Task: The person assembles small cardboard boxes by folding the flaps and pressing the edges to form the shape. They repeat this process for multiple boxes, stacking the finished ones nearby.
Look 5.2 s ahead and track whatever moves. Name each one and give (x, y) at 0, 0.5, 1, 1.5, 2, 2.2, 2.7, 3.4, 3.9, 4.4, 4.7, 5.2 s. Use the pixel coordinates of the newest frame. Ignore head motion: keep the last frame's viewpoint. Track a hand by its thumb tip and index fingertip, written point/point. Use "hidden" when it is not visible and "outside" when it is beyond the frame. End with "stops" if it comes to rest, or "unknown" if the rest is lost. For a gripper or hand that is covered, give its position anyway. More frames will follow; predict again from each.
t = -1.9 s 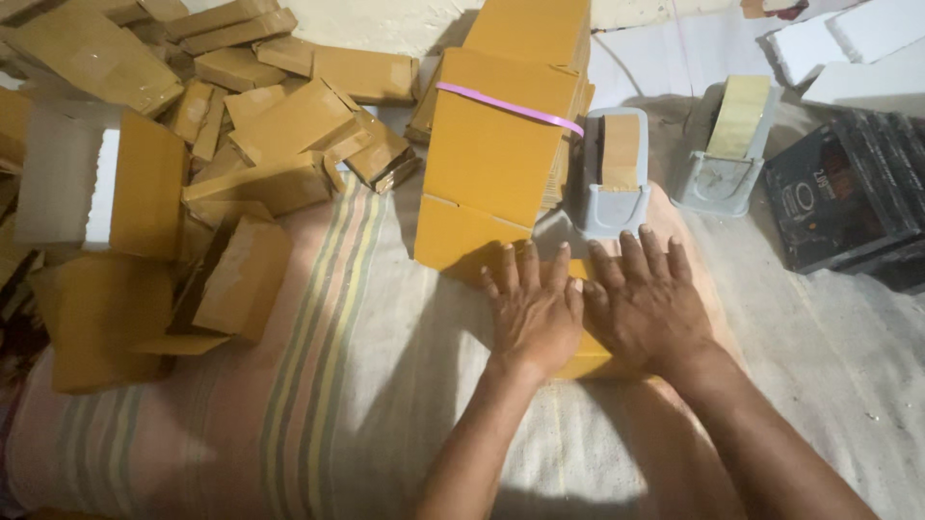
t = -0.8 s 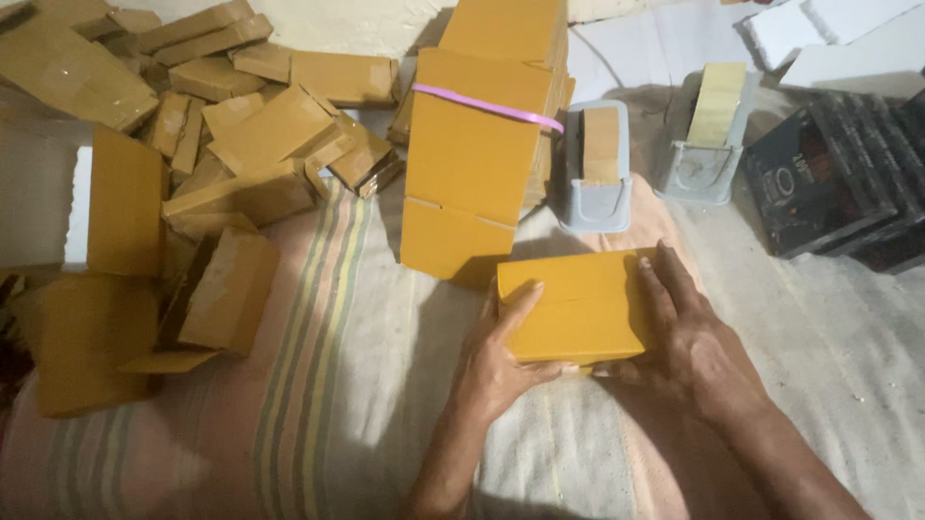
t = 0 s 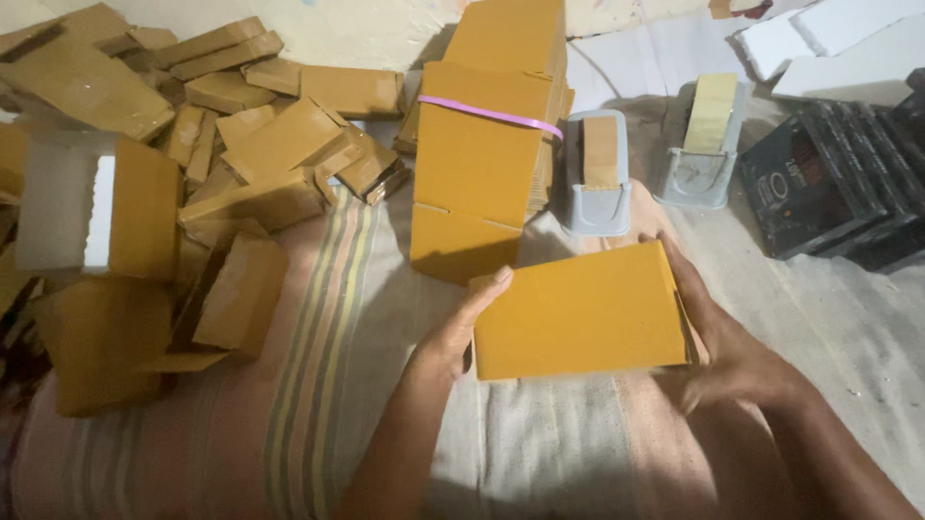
small yellow-brown cardboard box: (581, 312) (598, 359) (593, 323) (587, 320) (585, 336) (585, 336) (582, 334) (584, 335) (573, 332) (577, 339) stops
left hand: (508, 275)/(543, 288) (486, 282)/(512, 297) (494, 283)/(503, 263) (515, 273)/(516, 270) (535, 287)/(535, 274) (542, 297)/(548, 282) (484, 289)/(540, 283) (539, 320)/(531, 283) (559, 330)/(536, 291) (556, 309)/(534, 283) (575, 289)/(554, 289) (569, 289)/(545, 289)
right hand: (663, 393)/(667, 236) (687, 303)/(674, 306) (684, 267)/(645, 277) (621, 294)/(626, 272) (644, 291)/(635, 279) (660, 285)/(633, 284) (671, 341)/(626, 294) (642, 312)/(631, 285) (570, 333)/(581, 282) (593, 308)/(602, 266) (582, 304)/(607, 287) (579, 303)/(602, 287)

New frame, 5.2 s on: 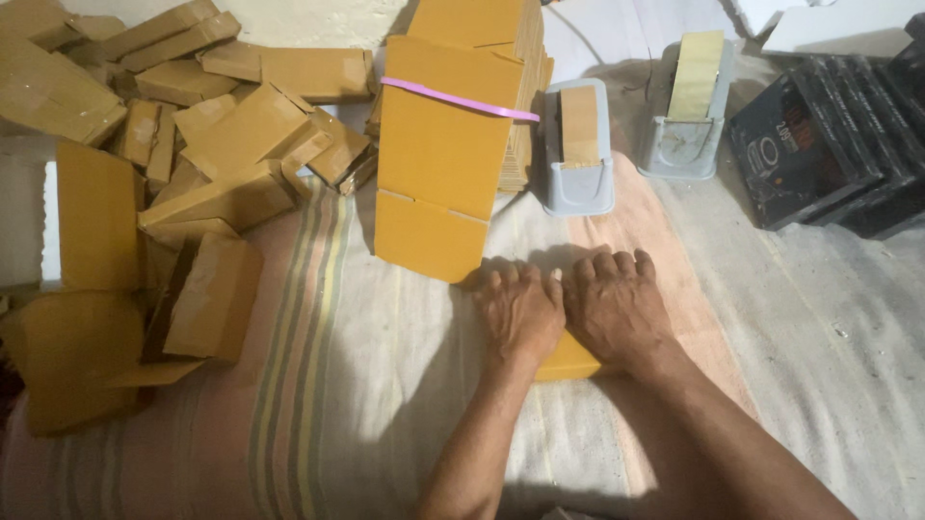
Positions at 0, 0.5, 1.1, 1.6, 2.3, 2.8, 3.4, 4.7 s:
left hand: (553, 273)/(529, 273) (554, 274)/(531, 274) (536, 323)/(510, 279) (509, 346)/(495, 300) (544, 310)/(527, 273) (546, 277)/(537, 275) (557, 411)/(553, 317) (518, 313)/(502, 279)
right hand: (564, 288)/(588, 269) (569, 289)/(586, 271) (582, 311)/(595, 250) (534, 307)/(539, 259) (557, 310)/(558, 267) (554, 290)/(564, 277) (598, 391)/(600, 294) (546, 310)/(562, 262)

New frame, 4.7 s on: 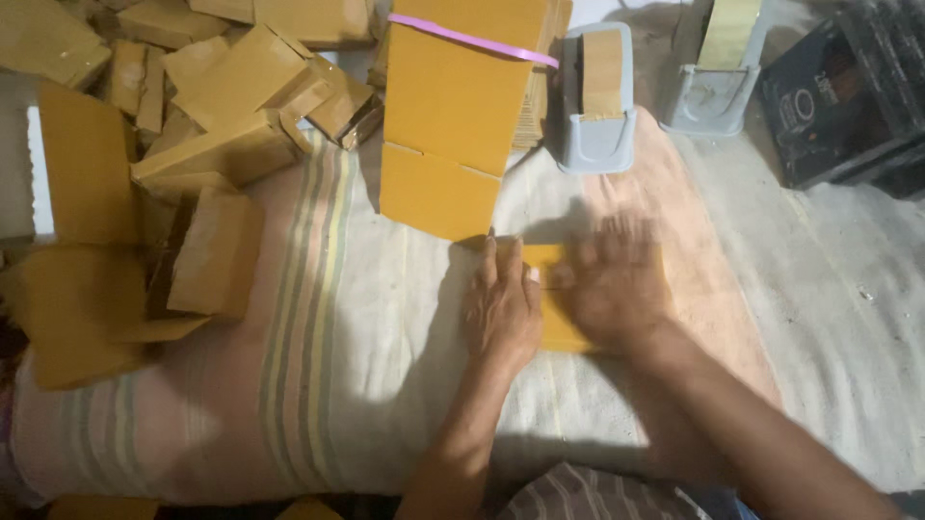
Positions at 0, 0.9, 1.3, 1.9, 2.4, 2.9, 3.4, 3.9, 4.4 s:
small yellow-brown cardboard box: (575, 296) (581, 298) (579, 307) (542, 257) hidden hidden hidden hidden hidden
small yellow-brown cardboard box: (454, 108) (454, 108) (454, 108) (454, 108) (454, 108) (444, 93) (403, 318) (408, 327) (539, 302)
left hand: (529, 274)/(513, 239) (542, 258)/(506, 235) (519, 294)/(489, 264) (425, 303)/(454, 279) (451, 255)/(444, 243) (455, 192)/(412, 141) (357, 400)/(360, 359) (333, 351)/(304, 345) (407, 284)/(389, 278)
right hand: (558, 271)/(576, 222) (611, 281)/(650, 227) (634, 318)/(672, 269) (585, 298)/(597, 253) (439, 422)/(408, 395) (577, 344)/(577, 312) (589, 327)/(588, 296) (504, 294)/(516, 270) (686, 269)/(677, 256)

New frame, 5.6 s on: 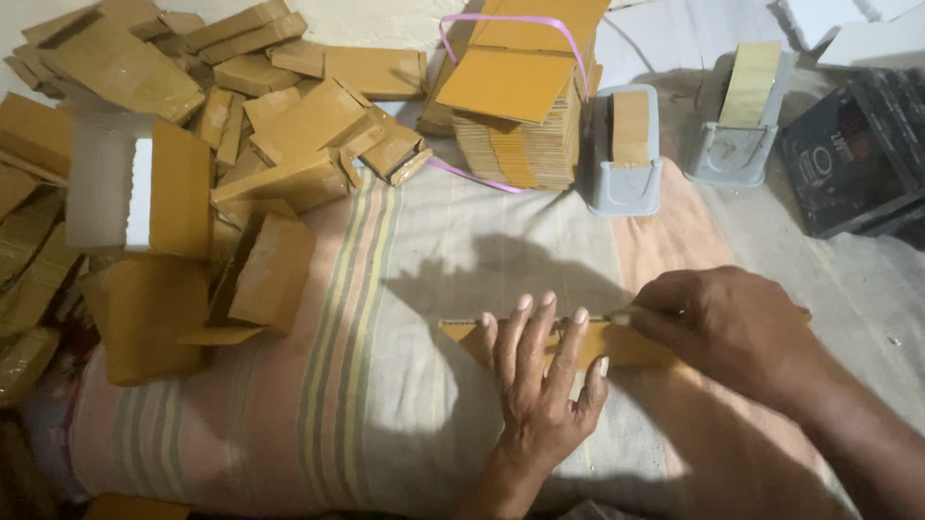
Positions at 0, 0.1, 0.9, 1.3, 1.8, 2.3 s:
small yellow-brown cardboard box: (596, 344) (596, 349) (644, 282) (611, 287) (591, 291) (591, 291)
left hand: (600, 362)/(581, 314) (600, 367)/(582, 320) (604, 373)/(586, 373) (554, 334)/(533, 323) (572, 341)/(551, 299) (549, 314)/(545, 293)
right hand: (632, 313)/(642, 314) (633, 315)/(643, 320) (679, 198)/(669, 189) (672, 207)/(683, 174) (654, 279)/(643, 256) (625, 280)/(636, 261)

